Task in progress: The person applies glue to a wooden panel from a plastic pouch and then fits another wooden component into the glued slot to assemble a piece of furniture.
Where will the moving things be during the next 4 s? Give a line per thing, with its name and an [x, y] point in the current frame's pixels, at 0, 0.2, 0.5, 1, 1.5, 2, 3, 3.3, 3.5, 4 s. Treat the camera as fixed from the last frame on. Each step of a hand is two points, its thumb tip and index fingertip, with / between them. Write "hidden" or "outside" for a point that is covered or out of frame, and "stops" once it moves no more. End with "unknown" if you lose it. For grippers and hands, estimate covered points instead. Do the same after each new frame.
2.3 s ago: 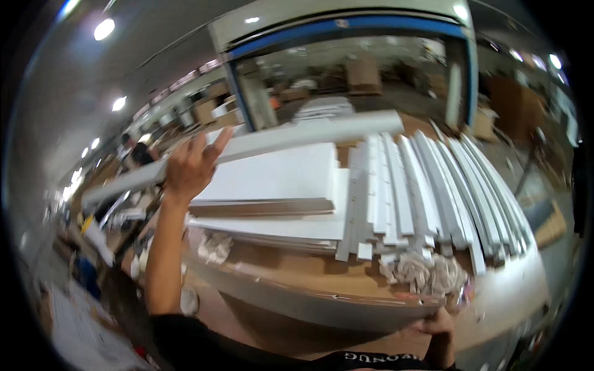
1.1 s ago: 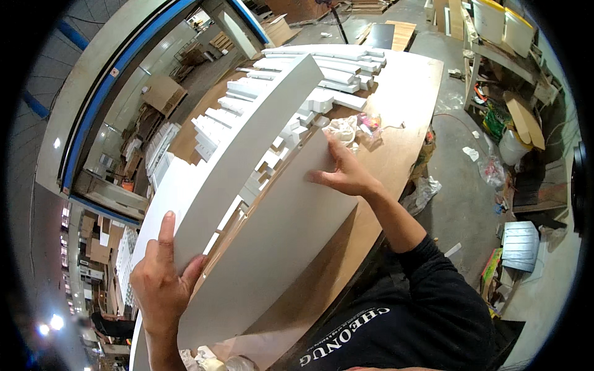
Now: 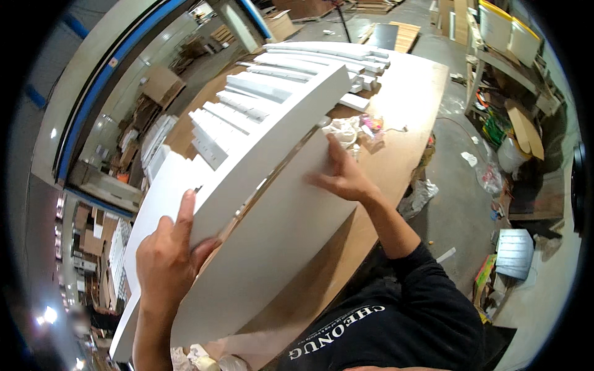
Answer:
long narrow white wooden strip: [223, 199] [221, 203] [222, 203] [185, 253] [168, 301] [179, 286] [171, 292] [176, 292] [184, 272] [196, 254]
large white wooden panel: [274, 243] [267, 245] [267, 245] [262, 259] [193, 328] [207, 318] [197, 318] [202, 321] [220, 305] [235, 294]
left hand: [214, 242]/[189, 193] [216, 236]/[194, 192] [219, 234]/[200, 194] [194, 283]/[168, 246] [185, 292]/[167, 289] [176, 286]/[168, 294] [180, 294]/[170, 292] [186, 294]/[171, 290] [172, 296]/[165, 289] [147, 290]/[155, 308]
right hand: [307, 178]/[316, 135] [308, 178]/[315, 134] [307, 173]/[314, 136] [326, 160]/[337, 123] [223, 278]/[185, 240] [233, 263]/[188, 232] [216, 278]/[192, 244] [110, 214]/[116, 192] [183, 210]/[196, 192] [339, 287]/[350, 287]

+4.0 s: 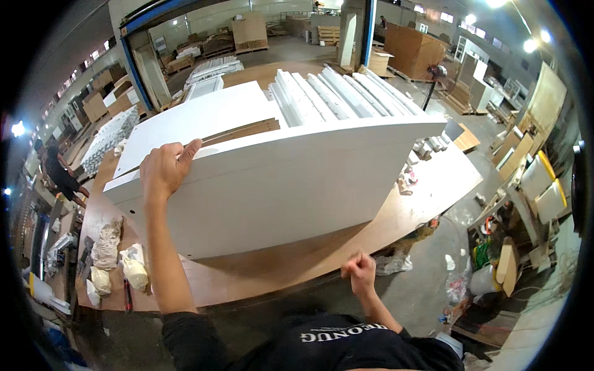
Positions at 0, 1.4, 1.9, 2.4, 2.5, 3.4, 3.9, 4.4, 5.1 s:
long narrow white wooden strip: [274, 151] [249, 161] [235, 161] [207, 171] [197, 175] [282, 218] [339, 244] [342, 259] [277, 238]
large white wooden panel: [274, 206] [245, 217] [227, 219] [208, 223] [199, 228] [239, 58] [350, 98] [363, 197] [298, 183]
left hand: [200, 142]/[174, 169] [235, 178]/[209, 156] [201, 166]/[188, 165] [136, 154]/[137, 158] [141, 178]/[132, 166] [95, 155]/[94, 138] [149, 67]/[120, 16] [339, 163]/[330, 137] [337, 221]/[336, 185]
right hand: [343, 261]/[351, 266] [276, 173]/[282, 134] [282, 170]/[293, 132] [220, 194]/[219, 161] [227, 194]/[221, 160] unknown

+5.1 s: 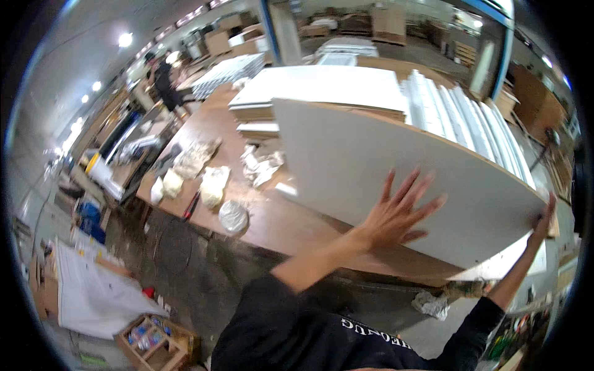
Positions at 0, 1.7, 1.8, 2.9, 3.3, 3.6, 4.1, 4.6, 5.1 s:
long narrow white wooden strip: [357, 221] [381, 234] [381, 230] [508, 289] [518, 280] [522, 277] [523, 278] [524, 277] [520, 257]
large white wooden panel: [399, 181] [424, 197] [428, 192] [518, 264] [526, 259] [527, 260] [529, 262] [529, 262] [523, 244]
large pale yellow glue pouch: [213, 189] [231, 186] [238, 182] [507, 170] [536, 196] [528, 194] [530, 194] [528, 198] [496, 177]
left hand: [417, 232]/[432, 197] [225, 188]/[244, 165] [232, 185]/[252, 161] [525, 171]/[530, 161] [562, 215]/[549, 167] [559, 207]/[541, 170] [561, 207]/[548, 164] [555, 213]/[542, 169] [520, 199]/[506, 143]
right hand: [552, 214]/[555, 203] [565, 239]/[568, 232] unknown

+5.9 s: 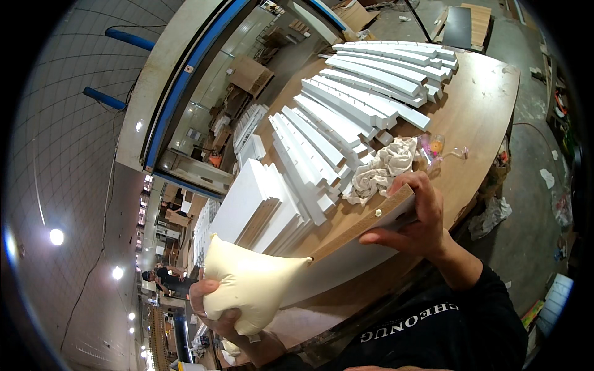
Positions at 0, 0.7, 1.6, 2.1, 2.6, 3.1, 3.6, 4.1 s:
long narrow white wooden strip: [334, 283] [334, 280] [308, 294] [309, 296] [311, 294] [312, 293] [319, 288] [317, 287]
large white wooden panel: [334, 265] [334, 264] [310, 277] [310, 279] [311, 273] [303, 272] [319, 264] [323, 265]
large pale yellow glue pouch: [248, 281] [239, 289] [222, 315] [222, 315] [228, 313] [230, 347] [209, 308] [206, 301]
left hand: [225, 311]/[212, 278] [224, 318]/[209, 290] [215, 332]/[201, 316] [218, 334]/[202, 317] [216, 327]/[205, 313] [224, 359]/[220, 335] [200, 320]/[194, 301] [203, 314]/[191, 297]
right hand: [363, 237]/[395, 187] [362, 235]/[391, 184] [377, 229]/[407, 167] [378, 229]/[411, 160] [371, 214]/[399, 163] [402, 177]/[418, 142] [415, 159]/[422, 132] [423, 160]/[428, 131]

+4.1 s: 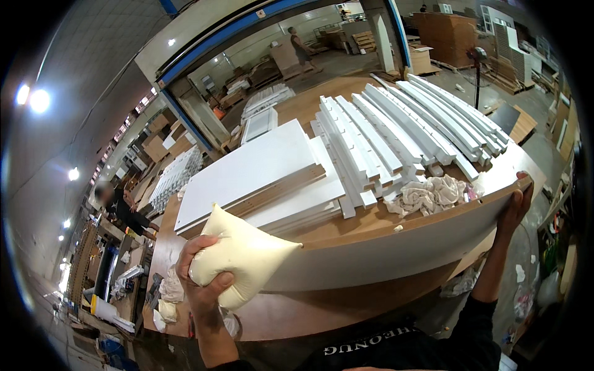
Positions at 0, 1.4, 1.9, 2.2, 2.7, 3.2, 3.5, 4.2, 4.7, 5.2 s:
long narrow white wooden strip: [357, 279] [355, 281] [348, 282] stops
large white wooden panel: [376, 257] [373, 257] [364, 254] [359, 252] [360, 251] [360, 251] [360, 251] [356, 248] stops
large pale yellow glue pouch: [241, 255] [241, 256] [190, 264] [183, 270] [186, 268] [187, 268] [187, 269] [159, 277] stops
left hand: [229, 276]/[210, 239] [233, 278]/[213, 245] [184, 284]/[164, 254] [178, 283]/[160, 260] [185, 279]/[168, 256] [188, 280]/[170, 258] [187, 279]/[170, 259] [153, 280]/[138, 264] [154, 273]/[141, 261] [156, 274]/[144, 260]
right hand: [520, 190]/[519, 176] [520, 191]/[519, 175] [518, 188]/[519, 173] [517, 182]/[518, 169] stops

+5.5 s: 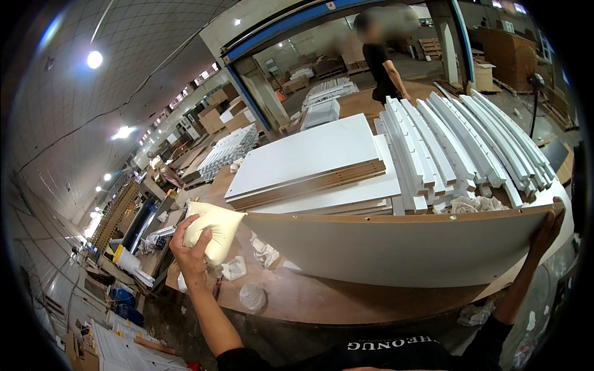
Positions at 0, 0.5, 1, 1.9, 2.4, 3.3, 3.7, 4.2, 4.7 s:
long narrow white wooden strip: [385, 279] [385, 280] [384, 281] [386, 273] [399, 270] [401, 271] [398, 272] stops
large white wooden panel: [401, 248] [401, 248] [399, 248] [398, 219] [420, 211] [428, 211] [423, 216] stops
large pale yellow glue pouch: [213, 231] [214, 231] [193, 251] [259, 316] [223, 301] [234, 285] [242, 286] stops
left hand: [208, 230]/[198, 217] [209, 230]/[198, 217] [174, 259]/[185, 242] [244, 327]/[263, 310] [219, 307]/[224, 299] [234, 291]/[226, 291] [232, 277]/[228, 278] [234, 280]/[231, 279] [235, 281]/[229, 278]
right hand: [552, 212]/[556, 199] [552, 211]/[556, 199] [544, 207]/[547, 195] [557, 185]/[563, 173] [565, 180]/[570, 169] [570, 183]/[575, 172] stops

